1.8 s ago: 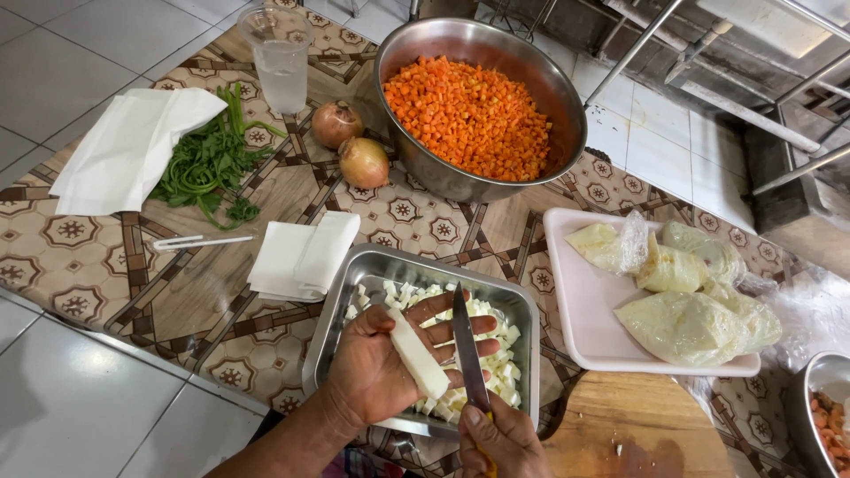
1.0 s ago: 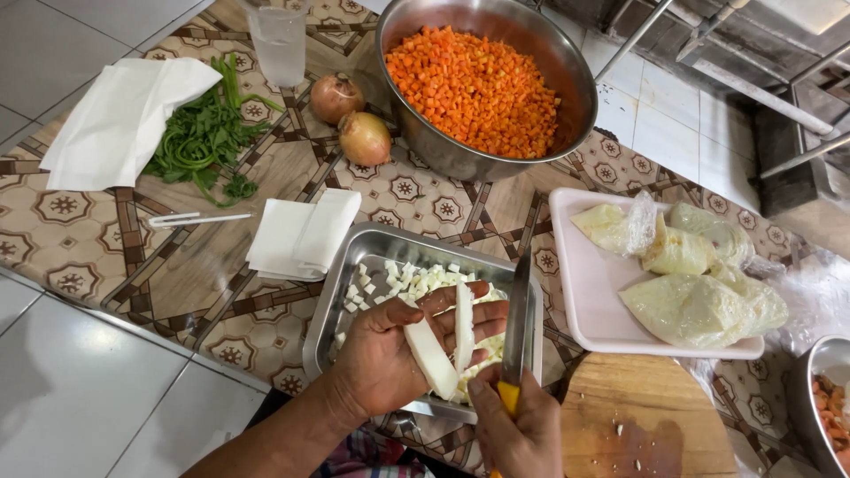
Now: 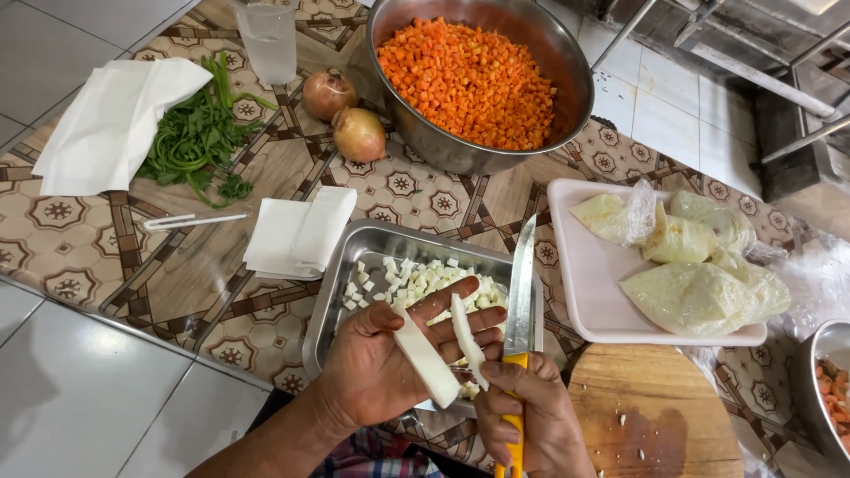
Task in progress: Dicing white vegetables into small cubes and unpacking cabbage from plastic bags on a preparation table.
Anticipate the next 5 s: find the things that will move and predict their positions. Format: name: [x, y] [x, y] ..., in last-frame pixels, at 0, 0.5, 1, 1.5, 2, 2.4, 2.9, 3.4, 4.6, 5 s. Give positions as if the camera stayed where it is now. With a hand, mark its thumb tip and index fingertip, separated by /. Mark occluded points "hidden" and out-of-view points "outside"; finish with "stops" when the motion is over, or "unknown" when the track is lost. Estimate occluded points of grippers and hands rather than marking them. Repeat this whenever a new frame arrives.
yellow-handled knife: [517, 345] [528, 345] [510, 341] [451, 378] [453, 381] [445, 383] [445, 366] [526, 361] [544, 367] [502, 342]
white vegetable piece: [425, 358] [419, 354] [415, 345] [419, 339] [424, 350] [420, 354] [421, 346] [432, 330] hidden [455, 337]
thin white vegetable strip: [467, 341] [471, 346] [464, 325] [461, 331] [468, 347] [467, 348] [448, 331] [461, 310] hidden hidden
thin white vegetable strip: hidden hidden hidden hidden hidden hidden [435, 331] [453, 315] hidden hidden
left hand: [406, 318]/[477, 286] [397, 315]/[473, 283] [391, 296]/[461, 273] [374, 255]/[464, 266] [385, 260]/[489, 293] [386, 268]/[486, 300] [392, 279]/[450, 293] [432, 284]/[431, 305] [464, 299]/[461, 278] [450, 292]/[489, 294]
right hand: [484, 370]/[508, 394] [500, 368]/[530, 394] [487, 358]/[491, 368] [444, 415]/[466, 418] [445, 415]/[463, 417] [431, 417]/[435, 404] [427, 400]/[423, 403] [498, 373]/[499, 395] [515, 382]/[511, 391] [470, 354]/[463, 344]

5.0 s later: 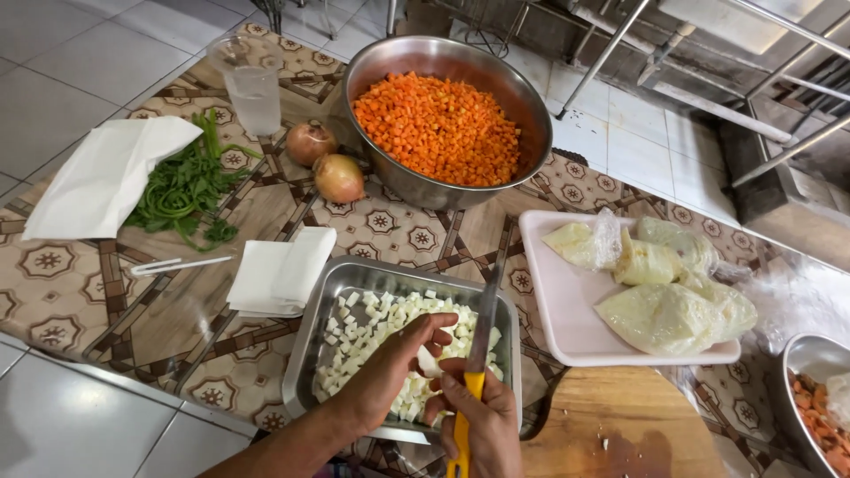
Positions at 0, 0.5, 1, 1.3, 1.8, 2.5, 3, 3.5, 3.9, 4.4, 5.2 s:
yellow-handled knife: [475, 365] [472, 354] [474, 366] [462, 369] [482, 395] [450, 416] [450, 415] [446, 412] stops
white vegetable piece: [428, 361] [402, 371] [434, 395] [430, 397] [416, 358] [398, 355] [402, 352] [399, 345] [396, 346] [393, 354] [397, 346]
left hand: [419, 317]/[460, 319] [378, 309]/[437, 340] [426, 346]/[458, 344] [442, 363]/[456, 373] [407, 369]/[422, 343] [401, 366]/[410, 340] [398, 359]/[407, 333] [396, 355]/[403, 331] [392, 357]/[404, 329] stops
right hand: [444, 378]/[438, 369] [433, 377]/[434, 367] [448, 397]/[447, 387] [454, 402]/[450, 388] [465, 429]/[468, 429] [446, 453]/[464, 458] [444, 452]/[462, 456] [440, 449]/[455, 458] [440, 441]/[453, 447] [439, 442]/[455, 460] [441, 443]/[455, 458]

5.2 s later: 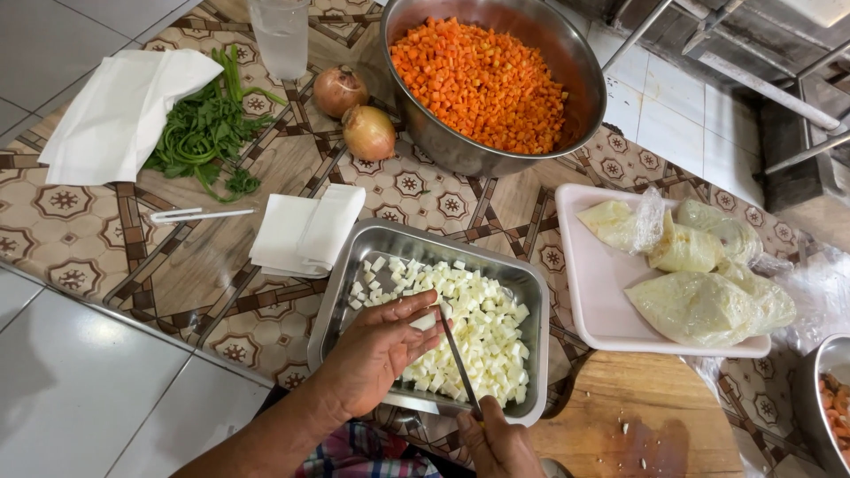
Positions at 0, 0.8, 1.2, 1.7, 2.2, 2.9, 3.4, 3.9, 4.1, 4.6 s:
yellow-handled knife: [466, 382] [455, 394] [456, 393] [458, 396] [481, 390] [517, 391] [510, 391] [506, 391] [507, 392] [478, 394]
left hand: [418, 333]/[437, 303] [415, 337]/[433, 295] [412, 337]/[431, 291] [410, 316]/[435, 289] [420, 304]/[415, 250] [442, 329]/[443, 330] [422, 328]/[426, 331] [440, 321]/[439, 317] [441, 297]/[437, 303] [418, 315]/[436, 303]
right hand: [460, 418]/[473, 433] [449, 433]/[467, 444] [451, 434]/[472, 451] [453, 434]/[470, 447] [471, 427]/[478, 446] [508, 426]/[530, 457] [502, 426]/[507, 447] [498, 430]/[511, 456] [497, 432]/[505, 453] [474, 423]/[490, 450]

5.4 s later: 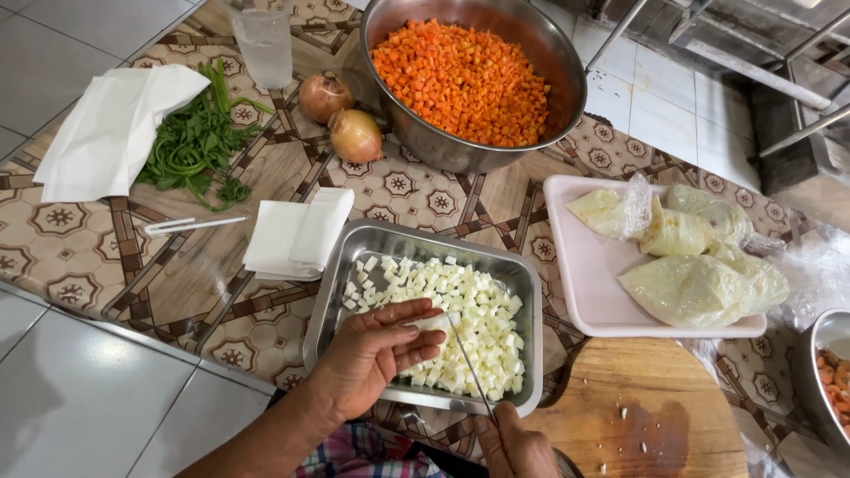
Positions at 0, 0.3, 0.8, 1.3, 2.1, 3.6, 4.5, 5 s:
yellow-handled knife: [479, 388] [479, 389] [493, 389] [481, 396] [461, 384] [459, 386] [444, 392] [445, 390]
thin white vegetable strip: [432, 323] [418, 339] [435, 338] [425, 340] [430, 329] [425, 330] stops
left hand: [416, 332]/[431, 305] [410, 334]/[425, 317] [415, 352]/[435, 322] [407, 347]/[432, 317] [413, 329]/[433, 304] [418, 343]/[433, 295] [419, 344]/[424, 281] [414, 340]/[425, 280]
right hand: [478, 418]/[497, 437] [479, 422]/[492, 435] [492, 425]/[503, 442] [480, 431]/[489, 440] [459, 416]/[473, 428] [456, 415]/[466, 427] [443, 430]/[452, 437] [446, 432]/[454, 441]

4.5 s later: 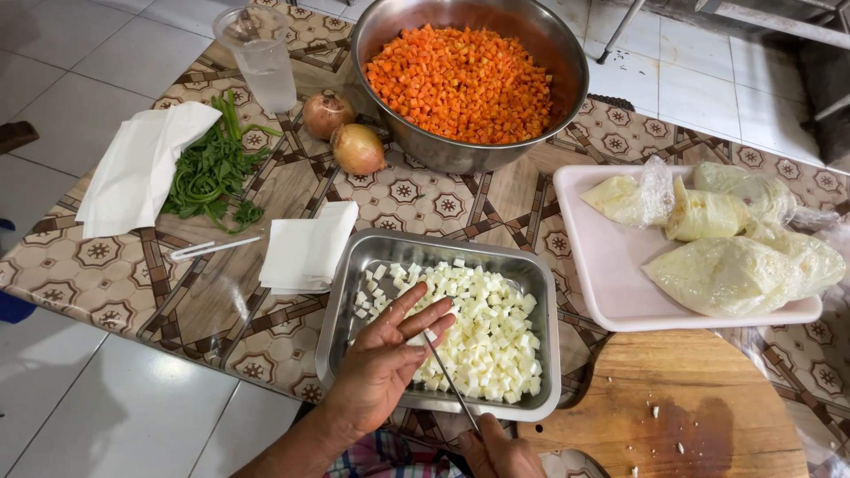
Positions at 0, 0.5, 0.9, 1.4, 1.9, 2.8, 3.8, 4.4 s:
yellow-handled knife: [460, 397] [461, 395] [457, 396] [456, 402] [484, 390] [507, 390] [490, 391] [482, 397]
thin white vegetable strip: hidden hidden hidden hidden [440, 320] hidden [407, 331] [421, 343]
left hand: [422, 352]/[425, 287] [417, 347]/[426, 287] [423, 357]/[426, 287] [408, 345]/[428, 287] [412, 318]/[412, 271] [419, 324]/[432, 336] [419, 331]/[428, 310] [429, 342]/[435, 326]
right hand: [460, 436]/[470, 443] [463, 438]/[472, 446] [459, 434]/[470, 438] [458, 441]/[464, 440] [481, 424]/[494, 440] [503, 421]/[496, 439] [494, 425]/[506, 444] [485, 432]/[499, 447]

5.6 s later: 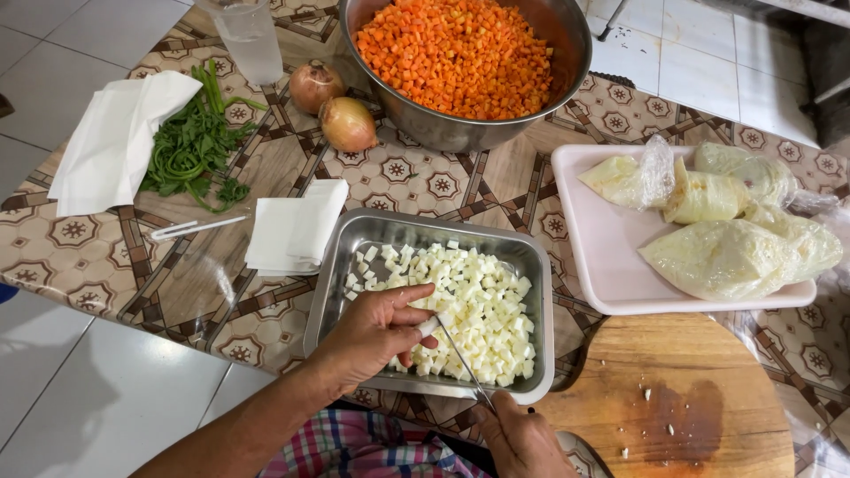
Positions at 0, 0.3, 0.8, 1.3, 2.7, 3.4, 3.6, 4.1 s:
yellow-handled knife: [474, 380] [479, 378] [479, 377] [470, 387] [467, 392] [472, 383] [482, 379] [461, 323]
left hand: [417, 340]/[430, 287] [425, 339]/[421, 281] [416, 344]/[414, 277] [415, 352]/[416, 280] [414, 348]/[419, 265] [412, 343]/[426, 259] [417, 334]/[424, 262] [442, 327]/[452, 288]
right hand: [476, 411]/[488, 423] [480, 413]/[497, 426] [478, 411]/[494, 423] [474, 419]/[481, 411] [472, 422]/[488, 429] [477, 419]/[485, 414] [478, 414]/[480, 423] [436, 343]/[445, 349]

